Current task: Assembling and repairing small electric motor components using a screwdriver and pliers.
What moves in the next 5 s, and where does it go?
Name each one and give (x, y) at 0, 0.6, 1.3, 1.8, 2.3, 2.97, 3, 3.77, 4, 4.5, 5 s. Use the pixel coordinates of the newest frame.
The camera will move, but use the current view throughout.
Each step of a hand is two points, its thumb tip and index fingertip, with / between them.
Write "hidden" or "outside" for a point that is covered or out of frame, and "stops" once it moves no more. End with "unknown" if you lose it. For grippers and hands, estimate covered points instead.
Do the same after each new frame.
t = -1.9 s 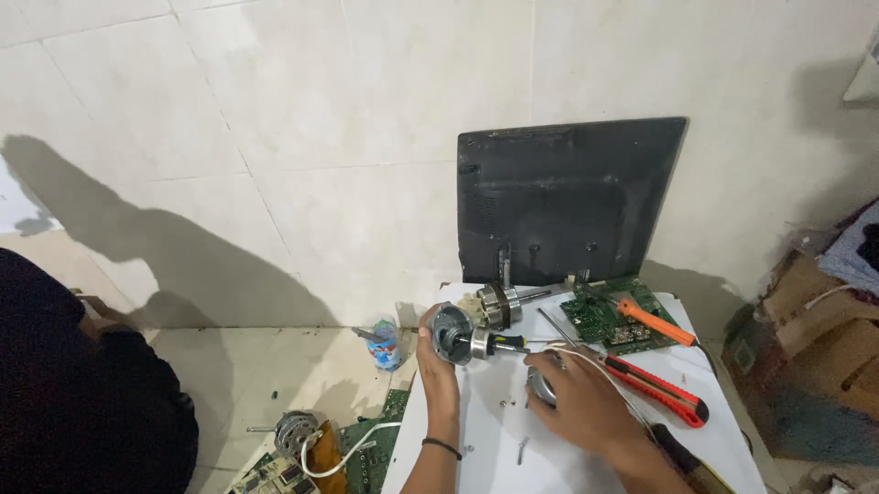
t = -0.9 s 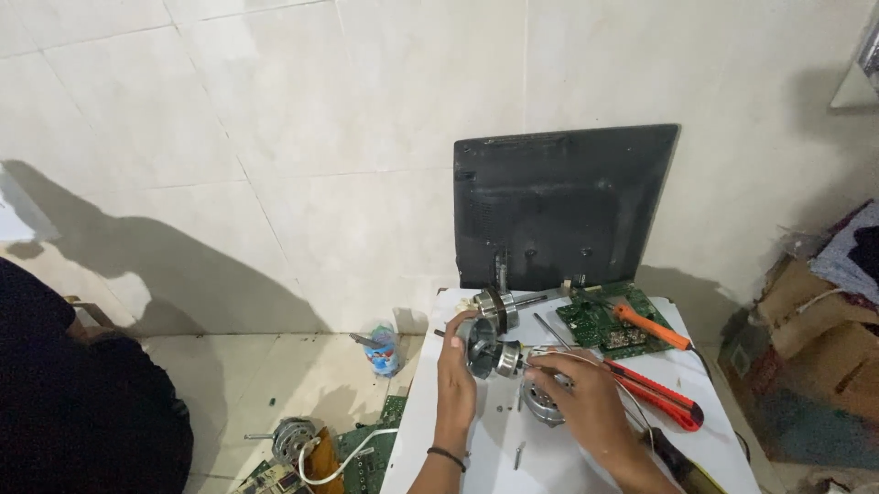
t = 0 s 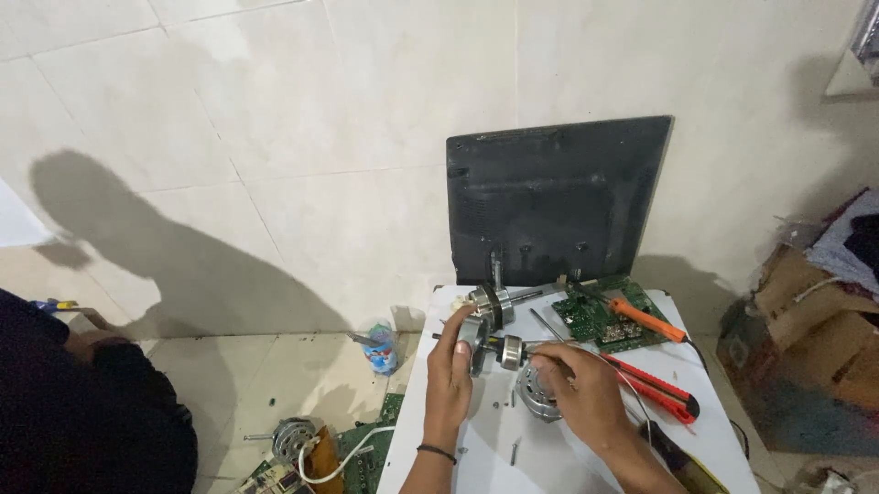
silver motor end cap with rotor shaft: (483, 347) (481, 346) (488, 352) (496, 352) (491, 350) (495, 350) (495, 350) (492, 349) (489, 349) (458, 340) (468, 340)
left hand: (462, 343)/(474, 308) (459, 339)/(466, 306) (475, 348)/(489, 318) (517, 375)/(431, 308) (505, 368)/(424, 305) (511, 369)/(447, 304) (512, 370)/(446, 304) (472, 340)/(493, 318) (519, 364)/(497, 312) (484, 346)/(451, 323) (488, 351)/(463, 320)
right hand: (540, 367)/(536, 354) (535, 368)/(533, 353) (523, 378)/(529, 362) (530, 379)/(526, 349) (537, 376)/(534, 360) (541, 370)/(540, 359) (541, 371)/(540, 359) (526, 374)/(529, 366) (520, 381)/(522, 372) (537, 367)/(546, 328) (642, 318)/(645, 294)

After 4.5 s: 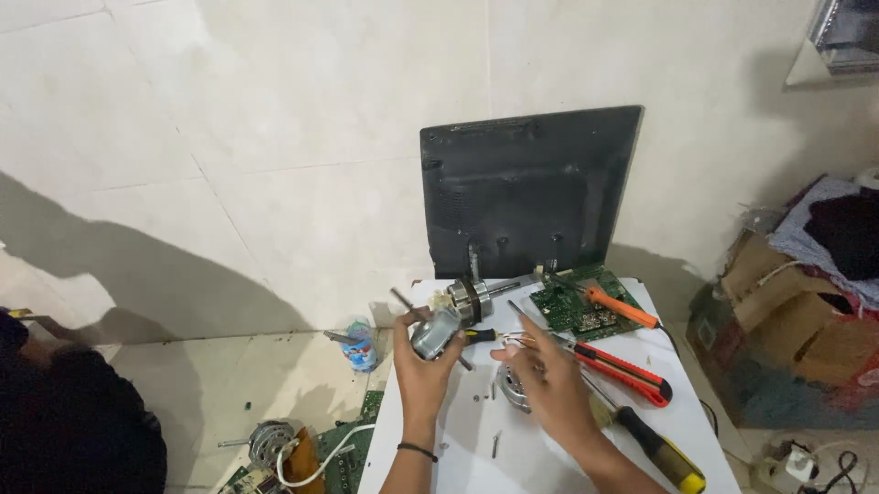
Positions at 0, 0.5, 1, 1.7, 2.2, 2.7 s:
silver motor end cap with rotor shaft: (435, 333) (445, 334) (449, 338) (445, 337) (454, 337) (455, 341)
long screwdriver with black and yellow handle: (629, 419) (629, 419) (629, 419) (629, 419) (629, 419) (656, 427)
left hand: (462, 339)/(428, 317) (466, 343)/(440, 314) (475, 336)/(454, 324) (472, 342)/(440, 323) (485, 346)/(449, 323) (479, 353)/(439, 316)
right hand: (514, 357)/(523, 318) (614, 305)/(617, 281) (605, 369)/(612, 364) (601, 363)/(597, 358) (621, 403)/(635, 394) (654, 452)/(668, 426)

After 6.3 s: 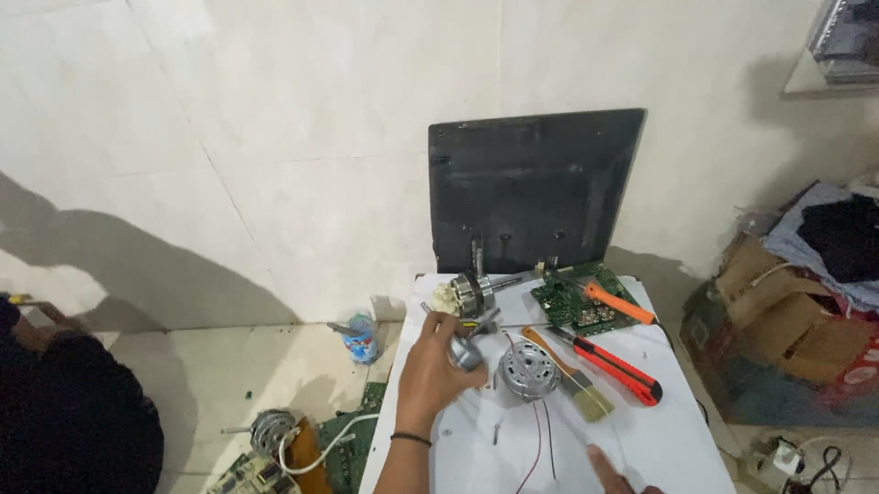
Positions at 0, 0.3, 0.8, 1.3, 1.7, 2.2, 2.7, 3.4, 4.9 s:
silver motor end cap with rotor shaft: (463, 353) (457, 348) (458, 344) (465, 353) (473, 360) (478, 365) (478, 363) (489, 367) (426, 331)
motor housing with copper coil and wires: (529, 370) (529, 370) (529, 370) (529, 370) (529, 370) (529, 370) (529, 370) (529, 370) (500, 339)
long screwdriver with black and yellow handle: hidden (654, 425) (635, 400) (622, 398) (605, 395) stops
left hand: (482, 373)/(467, 335) (480, 361)/(461, 332) (482, 356)/(457, 331) (492, 364)/(466, 337) (499, 376)/(477, 344) (504, 381)/(481, 349) (503, 383)/(482, 347) (512, 390)/(490, 343) (434, 324)/(422, 310)
right hand: (589, 471)/(587, 465) (656, 444)/(652, 396) (641, 415)/(626, 390) (546, 347)/(540, 326) (499, 349)/(499, 342) (504, 346)/(503, 340) (507, 348)/(503, 341) (524, 336)/(517, 324) (485, 369)/(497, 321)

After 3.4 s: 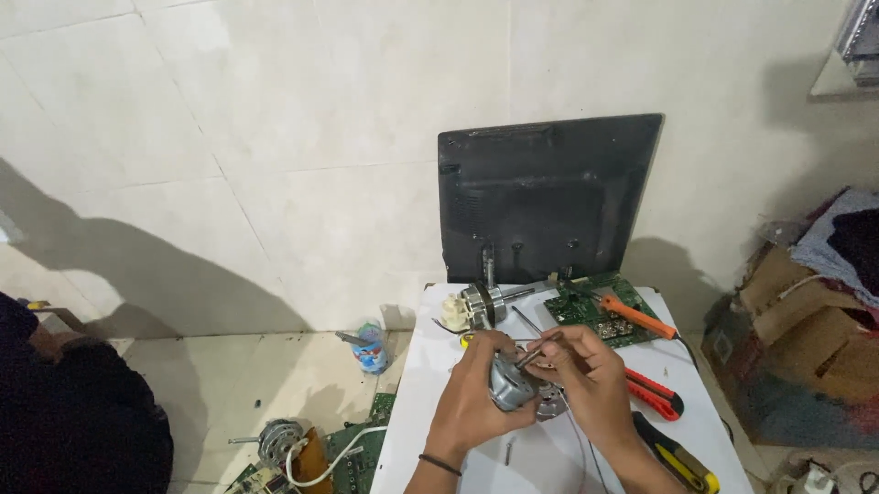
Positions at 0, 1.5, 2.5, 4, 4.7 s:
silver motor end cap with rotor shaft: (511, 381) (446, 341) (456, 346) (514, 383) (513, 380)
motor housing with copper coil and wires: (548, 398) (524, 353) stops
left hand: (535, 406)/(513, 356) (454, 334)/(441, 320) (442, 330)/(451, 329) (516, 365)/(517, 358) (516, 365)/(516, 358)
right hand: (548, 349)/(541, 337) (506, 382)/(518, 331) (602, 375)/(617, 367) (527, 376)/(527, 360) (529, 373)/(526, 364)

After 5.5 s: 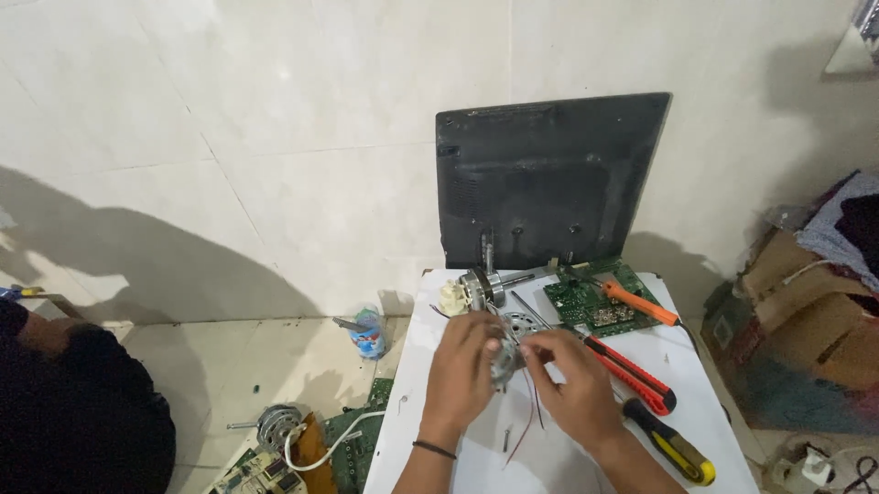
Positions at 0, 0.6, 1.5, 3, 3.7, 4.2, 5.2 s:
silver motor end cap with rotor shaft: (503, 357) (460, 338) (460, 340) (501, 367) (502, 367) (497, 363) (489, 360)
left hand: (499, 339)/(501, 339) (445, 317)/(455, 315) (445, 316)/(459, 319) (502, 350)/(501, 345) (504, 350)/(504, 350) (495, 344)/(499, 337) (489, 351)/(489, 336)
right hand: (527, 357)/(527, 340) (529, 361)/(518, 338) (536, 351)/(536, 329) (509, 364)/(513, 351) (517, 361)/(510, 365) (509, 365)/(509, 336) (494, 397)/(497, 338)

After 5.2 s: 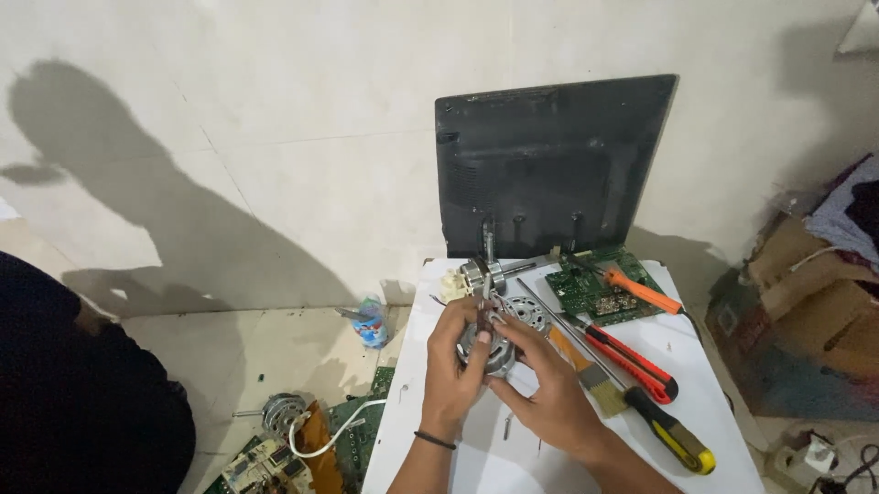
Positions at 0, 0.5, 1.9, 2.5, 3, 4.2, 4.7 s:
silver motor end cap with rotor shaft: (488, 349) (489, 336) (447, 316) (477, 326) (506, 336) (507, 344) (503, 352)
left hand: (487, 339)/(487, 324) (528, 360)/(487, 308) (474, 318)/(442, 300) (498, 339)/(474, 303) (518, 365)/(506, 324) (524, 377)/(511, 339) (518, 374)/(503, 337)
right hand: (492, 385)/(496, 326) (502, 375)/(510, 325) (505, 369)/(505, 347) (541, 335)/(551, 303) (544, 335)/(546, 326) (547, 342)/(540, 344) (535, 355)/(545, 334)

